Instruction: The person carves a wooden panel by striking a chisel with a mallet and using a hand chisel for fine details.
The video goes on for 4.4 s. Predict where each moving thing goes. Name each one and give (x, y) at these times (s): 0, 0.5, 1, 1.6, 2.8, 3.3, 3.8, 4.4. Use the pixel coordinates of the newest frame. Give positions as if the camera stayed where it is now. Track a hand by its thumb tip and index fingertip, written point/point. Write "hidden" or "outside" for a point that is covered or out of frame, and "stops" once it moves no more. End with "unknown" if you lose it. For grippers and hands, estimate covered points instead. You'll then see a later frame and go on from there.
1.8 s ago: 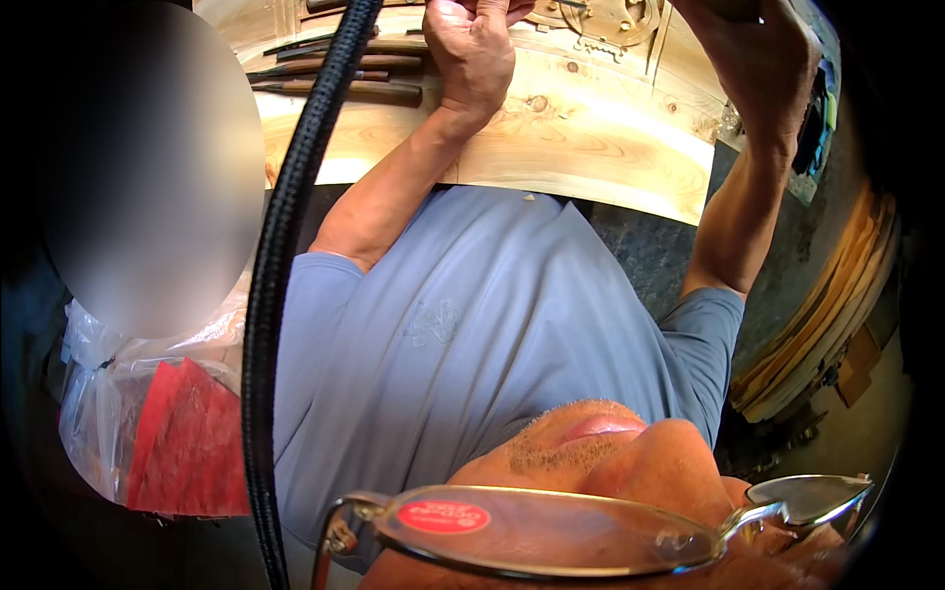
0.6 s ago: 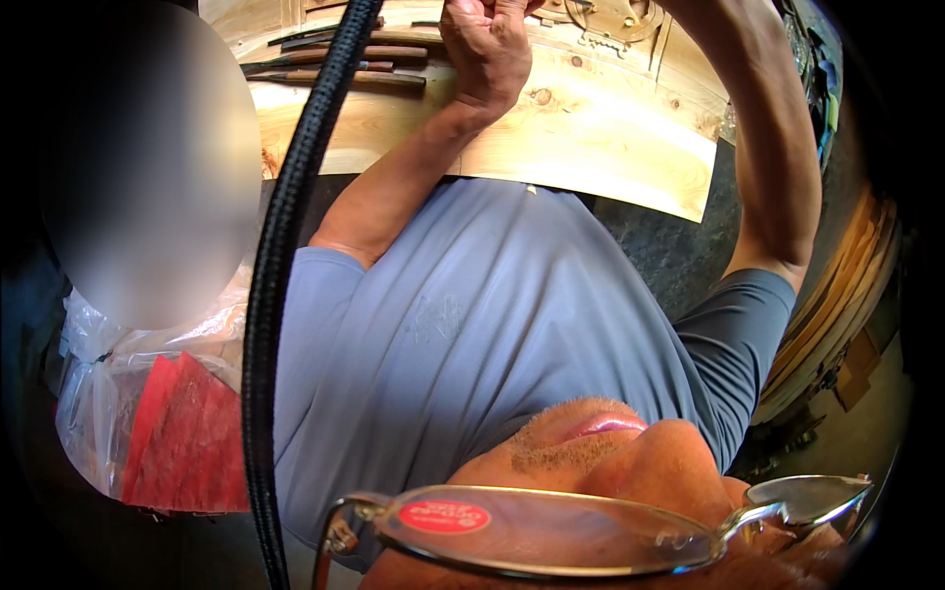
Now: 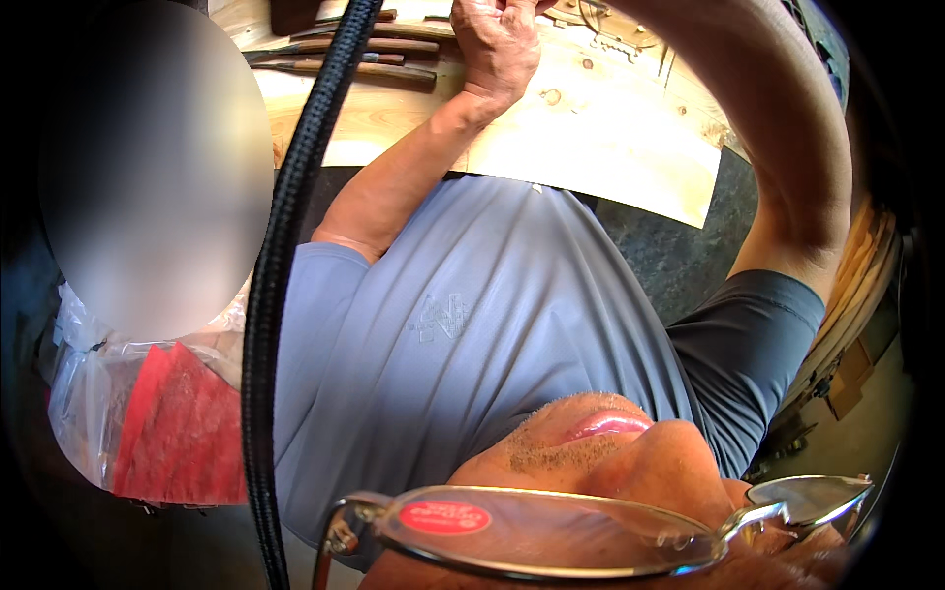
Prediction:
narrow chisel with round brown wooden handle: (532, 3) (512, 2) hidden hidden hidden (521, 5) outside outside
tapered wooden mallet: hidden (264, 7) outside outside hidden hidden hidden (702, 158)
left hand: (516, 18)/outside (541, 6)/(524, 12) outside outside outside/(509, 1) outside outside outside

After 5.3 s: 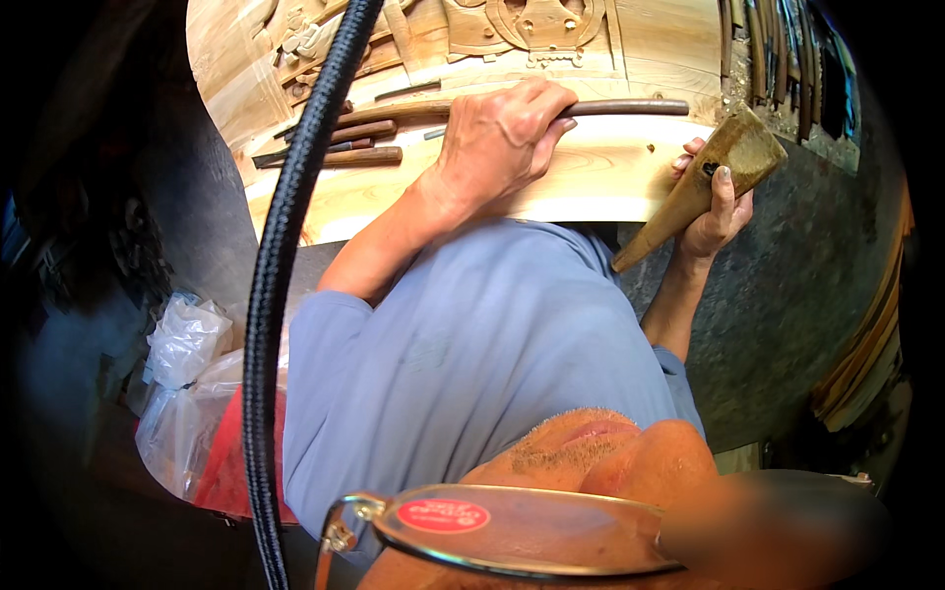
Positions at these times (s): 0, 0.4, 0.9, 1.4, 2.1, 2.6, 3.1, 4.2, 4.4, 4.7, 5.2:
narrow chisel with round brown wooden handle: (569, 109) (574, 85) (618, 123) (688, 118) (686, 105) (678, 75) (666, 68) (664, 108) (664, 111) (662, 117) (677, 102)
tapered wooden mallet: (715, 177) (721, 178) (724, 177) (720, 190) (717, 192) (852, 256) (863, 249) (824, 292) (832, 298) (831, 310) (845, 359)
left hand: (563, 119)/(564, 102) (573, 93)/(574, 81) (612, 131)/(623, 108) (718, 175)/(717, 138) (730, 122)/(687, 103) (707, 49)/(684, 75) (711, 105)/(674, 73) (742, 199)/(662, 139) (748, 177)/(659, 130) (750, 196)/(671, 144) (768, 160)/(676, 110)
right hand: (722, 167)/(716, 139) (729, 167)/(722, 140) (737, 175)/(723, 143) (744, 175)/(726, 145) (747, 167)/(727, 134) (780, 224)/(852, 232) unknown

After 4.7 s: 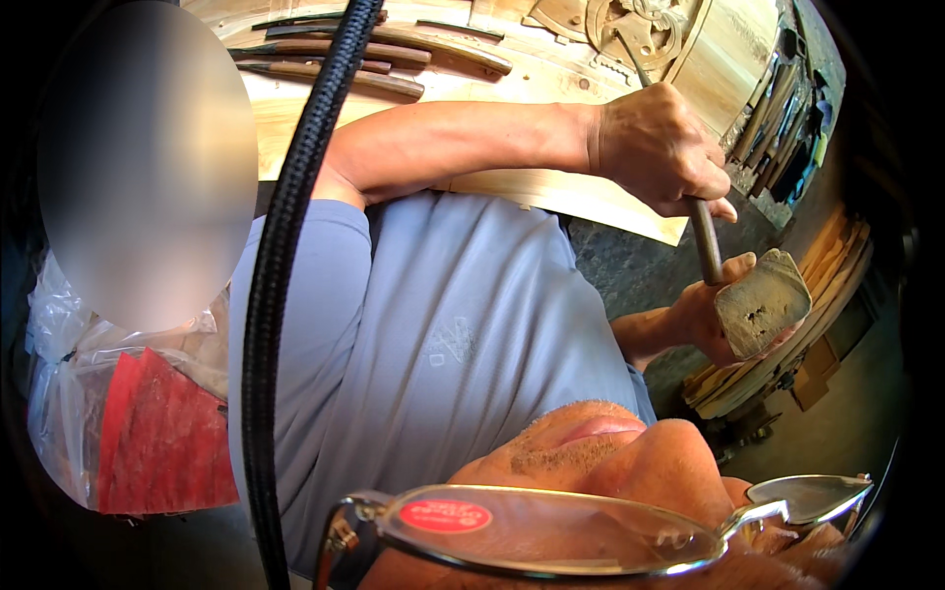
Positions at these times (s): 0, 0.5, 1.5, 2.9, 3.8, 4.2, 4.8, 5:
narrow chisel with round brown wooden handle: (681, 155) (699, 151) (705, 137) (667, 68) hidden hidden (670, 172) (680, 166)
tapered wooden mallet: (762, 305) (768, 338) (800, 332) (799, 224) (686, 146) (655, 144) (655, 247) (649, 251)
left hand: (724, 225)/(682, 175) (745, 208)/(699, 157) (748, 201)/(708, 160) (689, 129)/(649, 97) outside outside (679, 201)/(691, 199) (687, 217)/(698, 191)
right hand: (738, 251)/(793, 320) (761, 279)/(796, 336) (779, 267)/(807, 324) (805, 197)/(839, 215) (671, 143)/(715, 136) (642, 142)/(683, 126) (636, 152)/(669, 147) (620, 153)/(655, 164)

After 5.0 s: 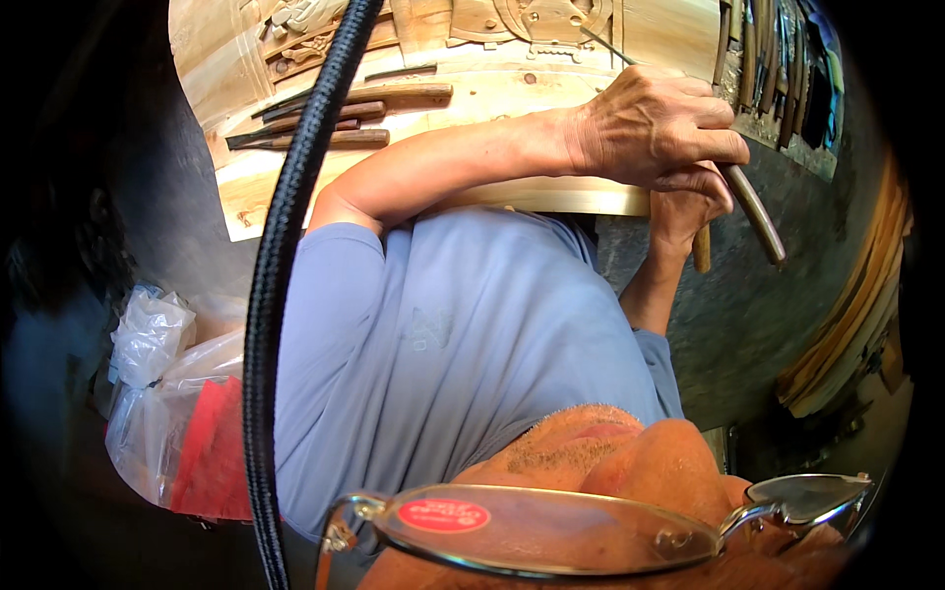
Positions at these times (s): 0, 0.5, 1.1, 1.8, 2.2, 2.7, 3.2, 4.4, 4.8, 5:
narrow chisel with round brown wooden handle: (701, 133) (675, 137) (656, 129) (660, 106) (622, 111) (632, 109) (618, 103) (672, 57) (678, 56) (678, 48)
tapered wooden mallet: (701, 243) (692, 253) (689, 252) (785, 389) (718, 269) (708, 274) (708, 301) (856, 392) (849, 165) (859, 169)
left hand: (723, 195)/(730, 159) (712, 187)/(677, 149) (703, 169)/(657, 144) (700, 103)/(650, 110) (639, 198)/(657, 139) (706, 183)/(639, 131) (678, 177)/(622, 128) (744, 87)/(683, 77) (729, 90)/(685, 78) (731, 85)/(701, 75)
right hand: (649, 135)/(689, 139) (650, 133)/(681, 127) (647, 132)/(677, 126) (808, 278)/(845, 327) (724, 217)/(792, 288) (735, 216)/(777, 320) (758, 207)/(778, 346) (862, 277)/(897, 392) (807, 135)/(882, 166) unknown

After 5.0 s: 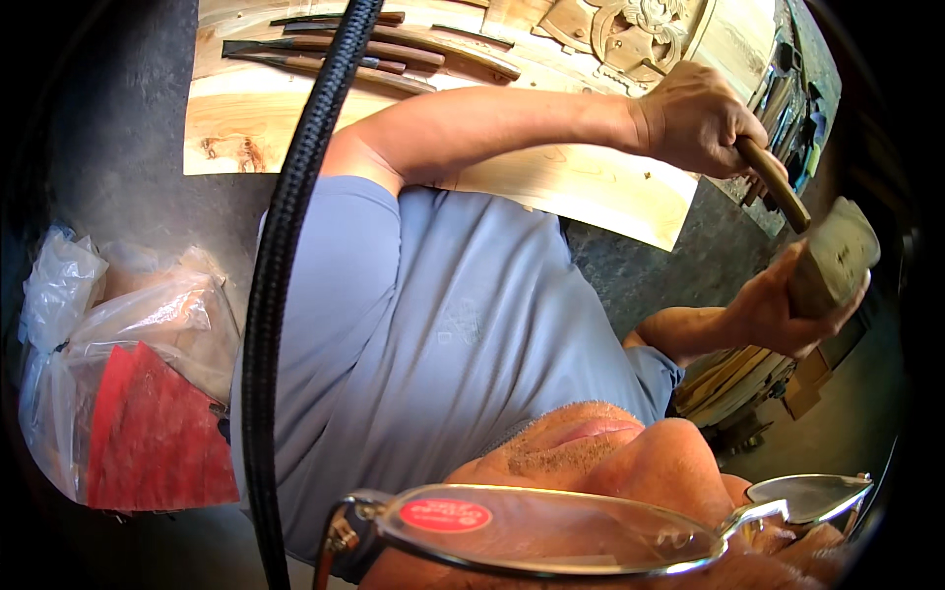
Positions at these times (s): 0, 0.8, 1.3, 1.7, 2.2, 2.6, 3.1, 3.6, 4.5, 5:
narrow chisel with round brown wooden handle: (734, 133) (739, 109) (738, 101) (683, 231) (574, 181) (575, 179) (567, 176) (615, 210) hidden hidden
tapered wooden mallet: (833, 261) (864, 353) (857, 246) (812, 243) (702, 176) (685, 188) (786, 253) (808, 233) (816, 236) (827, 241)
slim dark-handled detail chisel: hidden hidden hidden hidden hidden hidden hidden hidden (852, 174) (848, 133)
left hand: (763, 177)/(741, 158) (771, 128)/(764, 125) (792, 117)/(772, 113) (700, 285)/(674, 238) (614, 203)/(587, 189) (611, 202)/(590, 195) (606, 196)/(579, 191) (625, 208)/(658, 215) (651, 197)/(695, 153) (635, 202)/(667, 145)
right hand: (808, 234)/(856, 285) (853, 265)/(886, 320) (849, 232)/(884, 260) (782, 230)/(822, 248) (684, 183)/(729, 168) (661, 194)/(724, 173) (777, 242)/(799, 256) (803, 235)/(816, 243) (851, 182)/(859, 176) (848, 136)/(850, 134)

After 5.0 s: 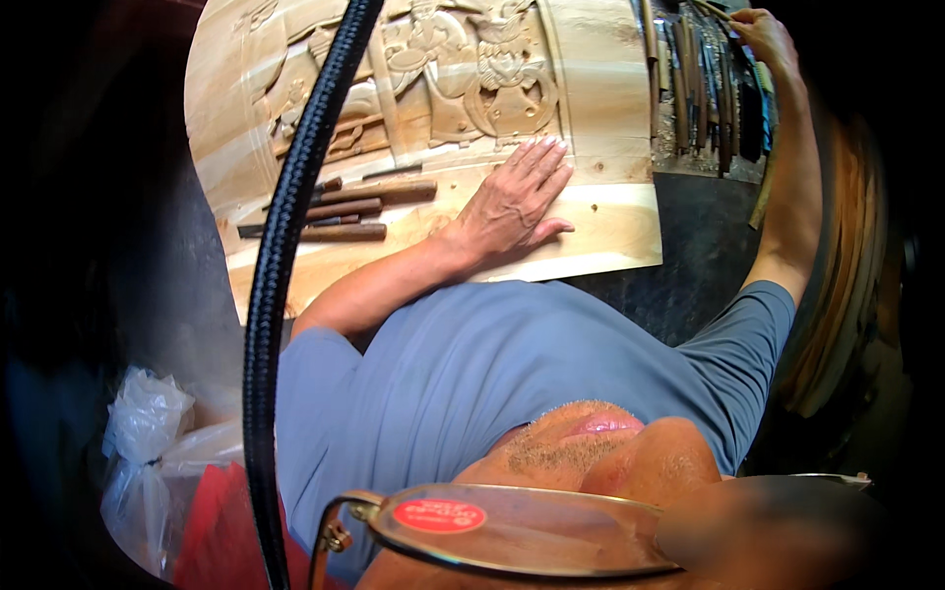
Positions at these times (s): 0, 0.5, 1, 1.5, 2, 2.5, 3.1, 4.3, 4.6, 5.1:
slim dark-handled detail chisel: (731, 18) (695, 84) (644, 149) (643, 150) (641, 154) (646, 150) stops
left hand: (571, 228)/(569, 167) (615, 223)/(630, 175) (650, 168)/(655, 137) (654, 165)/(639, 141) (652, 168)/(635, 146) (656, 167)/(637, 145) stops
right hand: (731, 21)/(734, 17) (717, 114)/(714, 87) (679, 171)/(671, 147) (683, 170)/(676, 146) (683, 173)/(675, 148) (687, 168)/(678, 145) stops

